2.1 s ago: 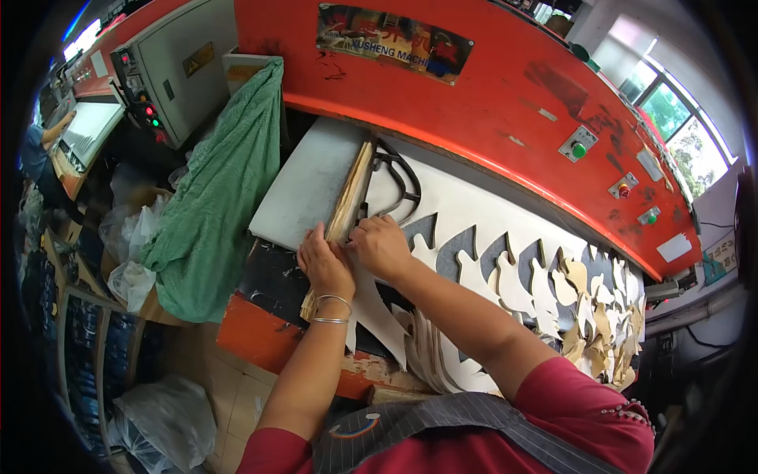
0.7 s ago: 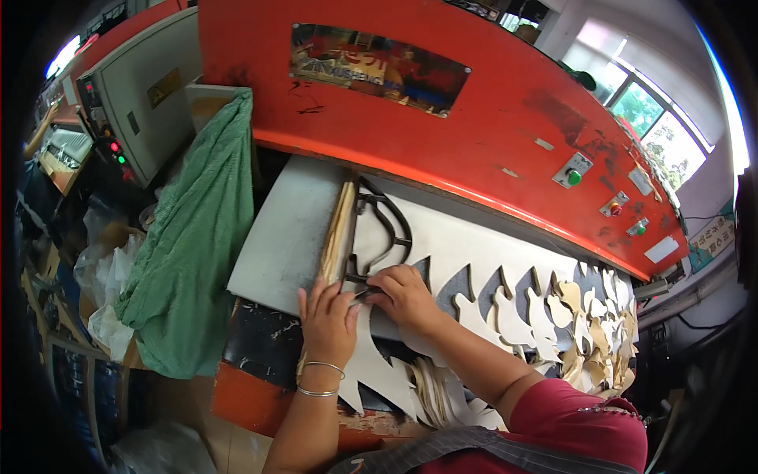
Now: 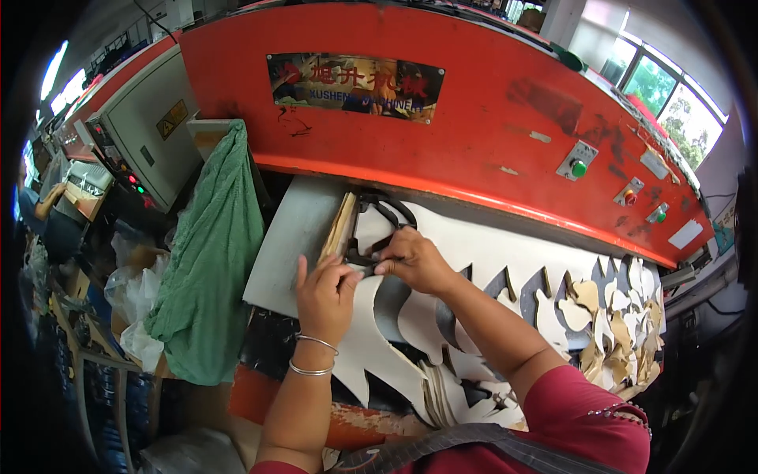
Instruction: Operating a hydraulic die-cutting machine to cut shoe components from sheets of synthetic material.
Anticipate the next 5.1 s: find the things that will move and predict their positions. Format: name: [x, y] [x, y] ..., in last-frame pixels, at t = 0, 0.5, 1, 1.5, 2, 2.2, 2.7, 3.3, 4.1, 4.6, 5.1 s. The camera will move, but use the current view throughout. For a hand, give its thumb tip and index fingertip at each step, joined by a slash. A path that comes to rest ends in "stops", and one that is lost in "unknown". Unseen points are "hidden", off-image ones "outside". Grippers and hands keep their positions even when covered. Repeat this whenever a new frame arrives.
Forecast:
black curved steel cutting die: [379, 229] [375, 244] [395, 263] [660, 264] [580, 387] [570, 376] [529, 385] [546, 388] [576, 400] [577, 389] [598, 394]
stack of cream U-shaped shoe pieces: hidden hidden [398, 309] [651, 292] [564, 379] [558, 366] [510, 377] [527, 391] [531, 402] [499, 384] [355, 448]
left hand: [359, 282]/[345, 267] [368, 316]/[313, 281] [369, 311]/[336, 294] [350, 307]/[306, 289] [567, 419]/[568, 379] [556, 414]/[553, 398] [531, 433]/[530, 419] [549, 420]/[535, 413] [534, 438]/[533, 429] [512, 414]/[512, 412] [298, 457]/[314, 467]
right hand: [376, 275]/[382, 261] [376, 291]/[377, 286] [413, 284]/[421, 280] [696, 287]/[688, 267] [591, 387]/[584, 382] [572, 402]/[576, 373] [519, 428]/[527, 364] [543, 425]/[532, 378] [575, 430]/[558, 379] [588, 400]/[556, 370] [603, 406]/[581, 371]

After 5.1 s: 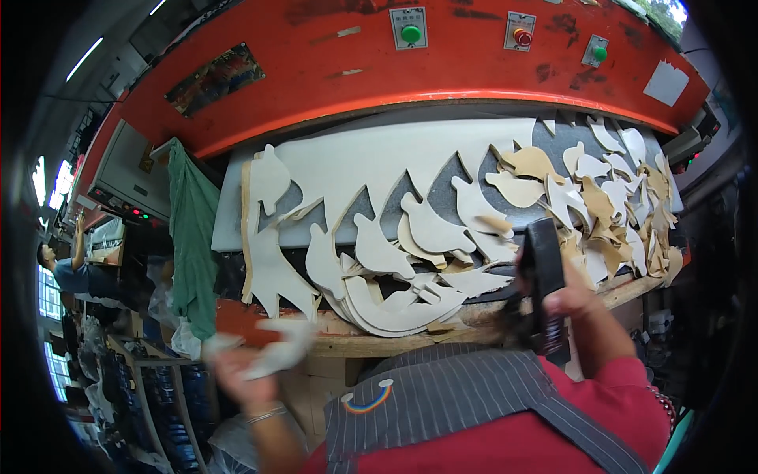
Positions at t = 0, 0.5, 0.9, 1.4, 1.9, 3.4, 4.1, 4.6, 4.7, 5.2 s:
black curved steel cutting die: [539, 287] [510, 278] [513, 278] [514, 287] [526, 273] [336, 166] [336, 172] [330, 164] [321, 175] [321, 175]
layered stack of cream synthetic sheets: [391, 160] [391, 160] [391, 160] [388, 162] [352, 155] stops
stack of cream U-shaped shoe pieces: [270, 350] [369, 326] [382, 312] stops
left hand: [225, 355]/[240, 367] [291, 295]/[321, 299] [308, 294]/[320, 296] [253, 256]/[238, 257] [309, 200]/[303, 190] [321, 220]/[309, 202] [321, 220]/[309, 205] [251, 181]/[247, 166] [257, 175]/[252, 160] [278, 174]/[273, 167]
right hand: [542, 305]/[512, 256] [489, 289]/[505, 253] [483, 288]/[498, 256] [487, 303]/[502, 266] [510, 302]/[521, 238] [305, 154]/[322, 126] [304, 166]/[298, 170] [341, 164]/[368, 159] [334, 173]/[358, 172] [350, 213]/[361, 167]

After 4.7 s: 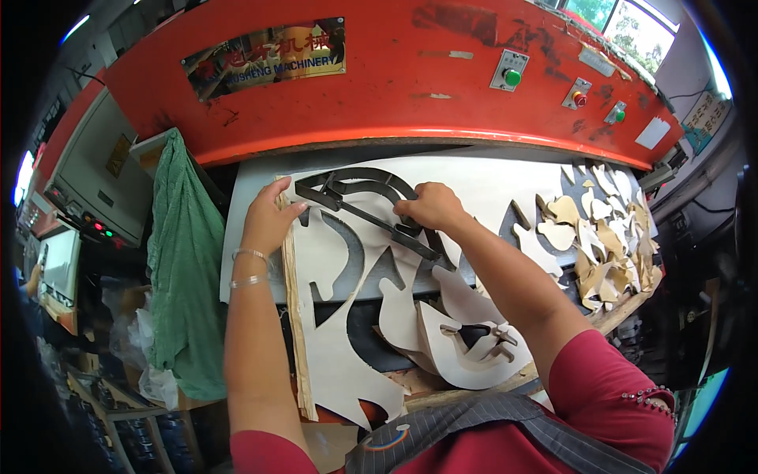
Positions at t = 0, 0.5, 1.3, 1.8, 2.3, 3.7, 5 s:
black curved steel cutting die: [372, 209] [371, 209] [367, 211] [356, 206] [374, 210] [374, 210] [366, 247]
left hand: [300, 202]/[289, 181] [311, 202]/[303, 192] [301, 201]/[295, 195] [293, 202]/[287, 192] [489, 232]/[480, 213] [425, 391]/[414, 391] [295, 296]/[268, 272]
right hand: [402, 210]/[420, 211] [422, 256]/[428, 206] [421, 268]/[416, 215] [415, 267]/[409, 214] [626, 180]/[630, 166] [515, 381]/[520, 359] [414, 343]/[424, 333]

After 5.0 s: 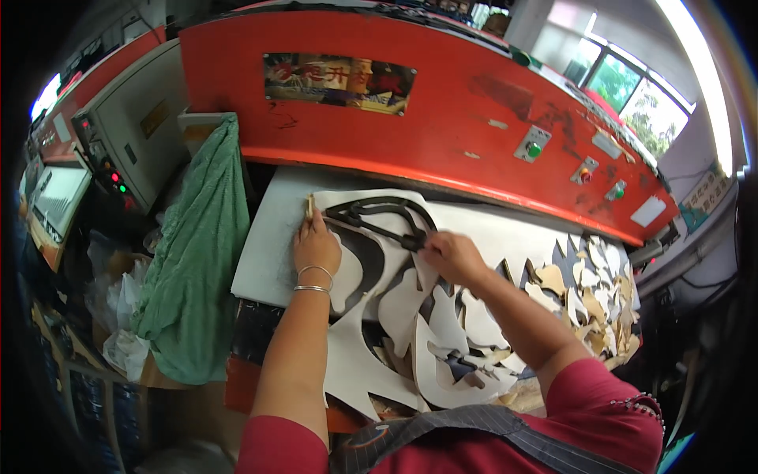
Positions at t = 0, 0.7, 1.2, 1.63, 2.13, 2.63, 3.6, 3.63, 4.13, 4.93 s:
black curved steel cutting die: [384, 220] [374, 230] [452, 246] [515, 310] [452, 291] [504, 293] [534, 358] [530, 355] [506, 344] [502, 311]
layered stack of cream synthetic sheets: [468, 231] [468, 231] [468, 231] [468, 231] [448, 223] [451, 239] [471, 246] stops
stack of cream U-shaped shoe pieces: hidden hidden [455, 254] [521, 301] [496, 339] [509, 323] hidden hidden hidden [512, 327]
left hand: [328, 233]/[314, 210] [318, 221]/[325, 203] [315, 225]/[320, 206] [310, 219]/[311, 203] [439, 312]/[429, 302] [366, 265]/[351, 274] [441, 323]/[422, 308] [437, 325]/[419, 313] [419, 329]/[409, 322] [538, 351]/[535, 333]
right hand: [421, 256]/[427, 255] [342, 220]/[341, 204] [455, 237]/[474, 196] [536, 297]/[573, 275] [488, 289]/[502, 254] [546, 280]/[566, 257] [582, 329]/[586, 316] [578, 328]/[583, 314] [553, 316]/[557, 297] [557, 327]/[554, 311]

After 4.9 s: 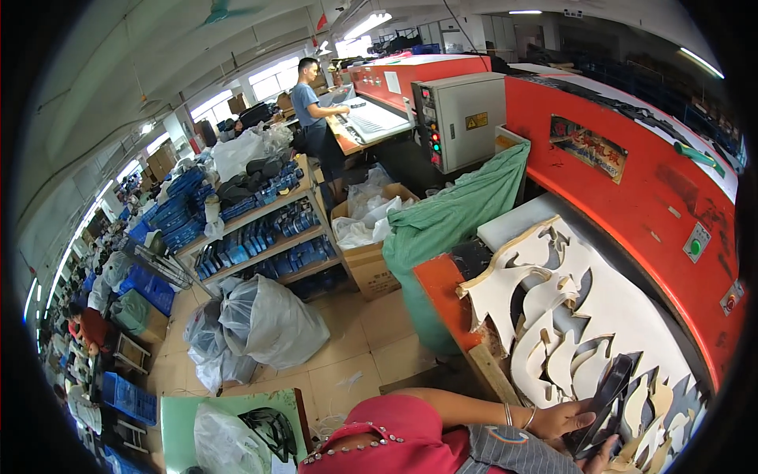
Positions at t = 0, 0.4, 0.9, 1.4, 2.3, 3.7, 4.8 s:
black curved steel cutting die: [604, 405] [599, 415] [586, 403] [583, 415] [609, 428] [636, 442] [582, 445]
stack of cream U-shaped shoe pieces: [597, 401] hidden hidden hidden [593, 422] [459, 335] [524, 376]
left hand: [591, 417]/[604, 415] [579, 438]/[584, 430] [566, 439]/[582, 421] [557, 455]/[567, 435] [584, 451]/[570, 451] [452, 309]/[450, 327] [527, 297]/[517, 285]
right hand: [618, 448]/[631, 439] [585, 442]/[612, 413] [568, 433]/[599, 390] [555, 441]/[592, 405] [578, 455]/[587, 427] outside/[613, 444] [560, 447]/[589, 426]

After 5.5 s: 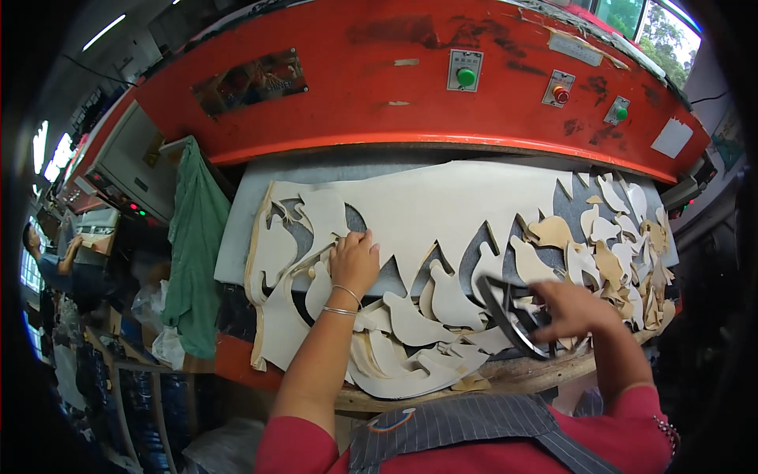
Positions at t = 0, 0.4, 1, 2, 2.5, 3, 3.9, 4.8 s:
black curved steel cutting die: [531, 318] [415, 217] [402, 210] [409, 209] [413, 213] [425, 231] hidden [414, 310]
left hand: [377, 249]/[369, 235] [380, 251]/[374, 236] [378, 251]/[372, 237] [380, 250]/[383, 246] [375, 253]/[377, 250] [400, 228]/[400, 219] [343, 366]/[340, 367] [320, 322]/[320, 308]
right hand: [533, 339]/[532, 291] [413, 232]/[427, 199] [419, 205]/[437, 167] [450, 239]/[468, 213] [440, 243]/[461, 216] [596, 215]/[607, 196] [464, 386]/[469, 365] [368, 338]/[384, 311]

